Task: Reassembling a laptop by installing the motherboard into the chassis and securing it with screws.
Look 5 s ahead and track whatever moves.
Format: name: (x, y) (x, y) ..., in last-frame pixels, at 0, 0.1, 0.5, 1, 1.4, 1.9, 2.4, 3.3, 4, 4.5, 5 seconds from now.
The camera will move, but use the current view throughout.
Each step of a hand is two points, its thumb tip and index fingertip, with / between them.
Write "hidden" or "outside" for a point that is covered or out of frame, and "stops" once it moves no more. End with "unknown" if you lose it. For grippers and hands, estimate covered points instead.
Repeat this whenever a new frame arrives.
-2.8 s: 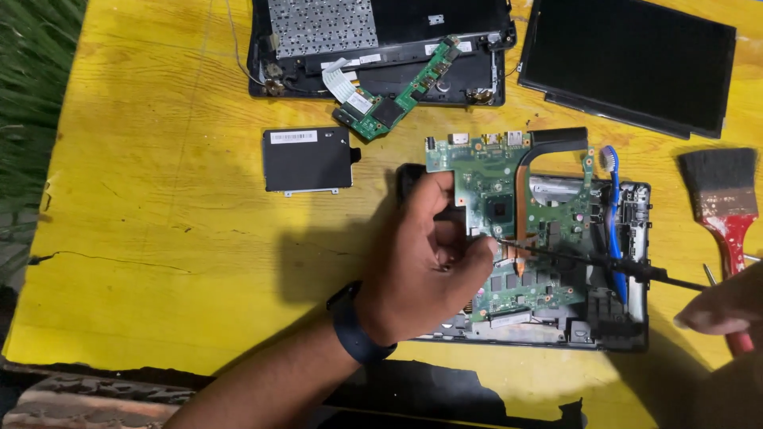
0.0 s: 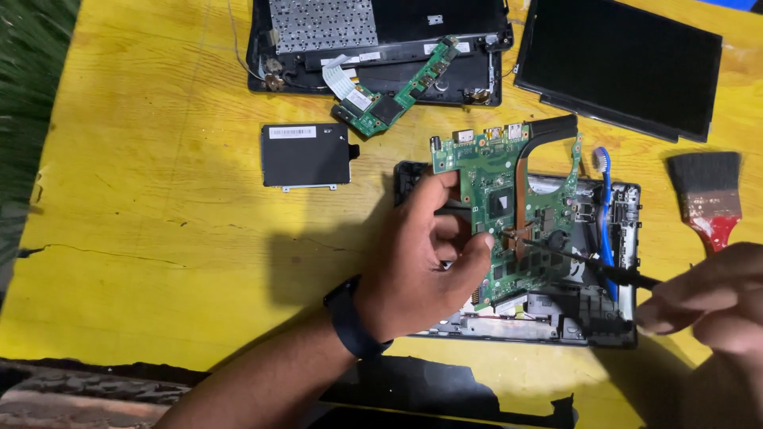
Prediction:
green laptop motherboard: (510, 214) (509, 215) (506, 214) (500, 207) (499, 201) (495, 192) (491, 186) (485, 177) (486, 172) (485, 177) (474, 190)
long screwdriver with translucent red handle: (662, 287) (660, 287) (648, 285) (640, 288) (642, 288) (646, 284) (636, 274) (649, 278) (637, 288) (762, 248) outside
left hand: (488, 240)/(473, 188) (487, 240)/(473, 188) (485, 239)/(476, 190) (476, 230)/(461, 183) (477, 228)/(457, 183) (472, 222)/(450, 179) (468, 219)/(447, 179) (464, 214)/(443, 180) (465, 212)/(441, 177) (451, 202)/(437, 162) (426, 196)/(421, 147)
right hand: (680, 335)/(683, 287) (717, 303)/(696, 292) (653, 298)/(647, 291) (645, 303)/(626, 292) (683, 340)/(638, 312) (637, 304)/(632, 301) (625, 316)/(615, 280) (601, 292)/(630, 265) (615, 282)/(587, 288) (745, 267)/(725, 261) outside/(752, 246)

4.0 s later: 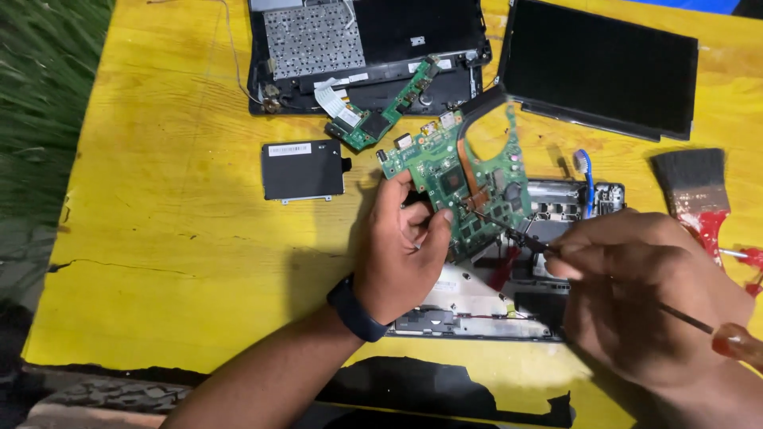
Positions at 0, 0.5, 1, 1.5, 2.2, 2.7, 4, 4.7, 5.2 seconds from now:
green laptop motherboard: (466, 178) (464, 182) (453, 195) (433, 194) (499, 235) (499, 231) (542, 227) (672, 153) (590, 188)
long screwdriver with translucent red handle: (602, 278) (732, 237) outside (718, 239) (628, 258) (614, 252) (632, 264) (741, 228) (679, 243)
left hand: (449, 215)/(426, 184) (436, 207)/(422, 170) (414, 202)/(407, 157) (413, 184)/(414, 149) (490, 254)/(465, 206) (496, 259)/(465, 248) (468, 232)/(487, 201) (508, 298)/(503, 293) (520, 281)/(501, 262)
right hand: (582, 272)/(558, 280) (717, 256)/(699, 251) (759, 236)/(726, 236) (746, 262)/(704, 236) (572, 277)/(603, 220) (570, 283)/(589, 224) (607, 291)/(617, 254) (729, 233)/(746, 213) (663, 255)/(666, 227)

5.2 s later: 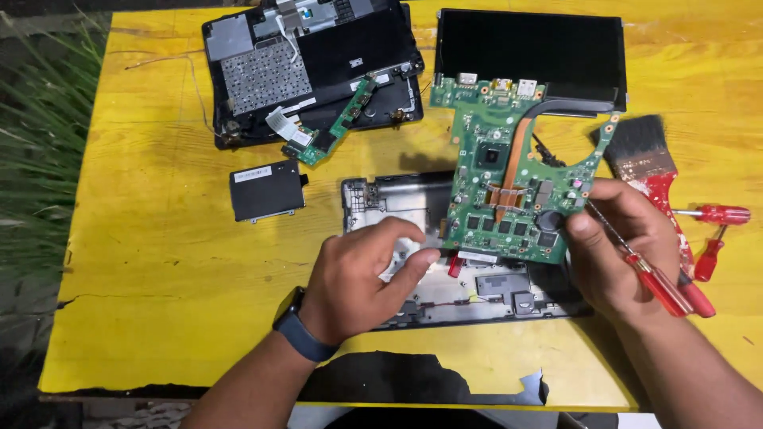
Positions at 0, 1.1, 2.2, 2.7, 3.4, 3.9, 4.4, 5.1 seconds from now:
green laptop motherboard: (519, 170) (471, 185) (263, 213) stops
long screwdriver with translucent red handle: (590, 206) (569, 203) (619, 199) (620, 202) (743, 182) outside (719, 133) (598, 226)
small red screwdriver: (457, 261) (457, 261) (457, 261) (457, 261) (483, 242) (557, 238) (634, 235) (634, 235)
left hand: (432, 257)/(420, 244) (407, 250)/(410, 230) (232, 268)/(217, 244) (434, 271)/(419, 263) (467, 256)/(446, 259) (611, 245)/(597, 258) (445, 218)/(431, 217) (359, 211)/(356, 206)
right hand: (576, 219)/(580, 194) (562, 216)/(543, 194) (600, 189)/(591, 173) (594, 189)/(587, 179) (735, 161)/(746, 159) outside (719, 166)/(717, 137) (596, 234)/(590, 232)

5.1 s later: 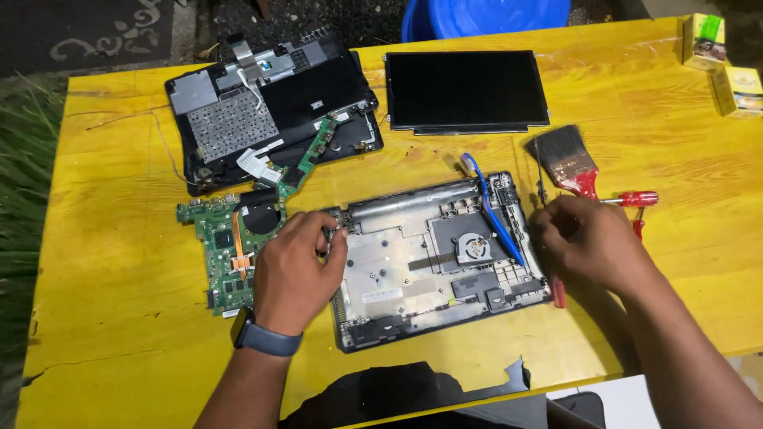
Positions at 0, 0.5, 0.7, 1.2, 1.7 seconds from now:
left hand: (339, 235)/(335, 231) (338, 238)/(332, 231) (337, 238)/(330, 231) (332, 240)/(311, 218) (337, 242)/(311, 209)
right hand: (546, 227)/(540, 226) (543, 238)/(536, 226) (544, 238)/(543, 230) (499, 249)/(509, 229) (508, 239)/(516, 226)

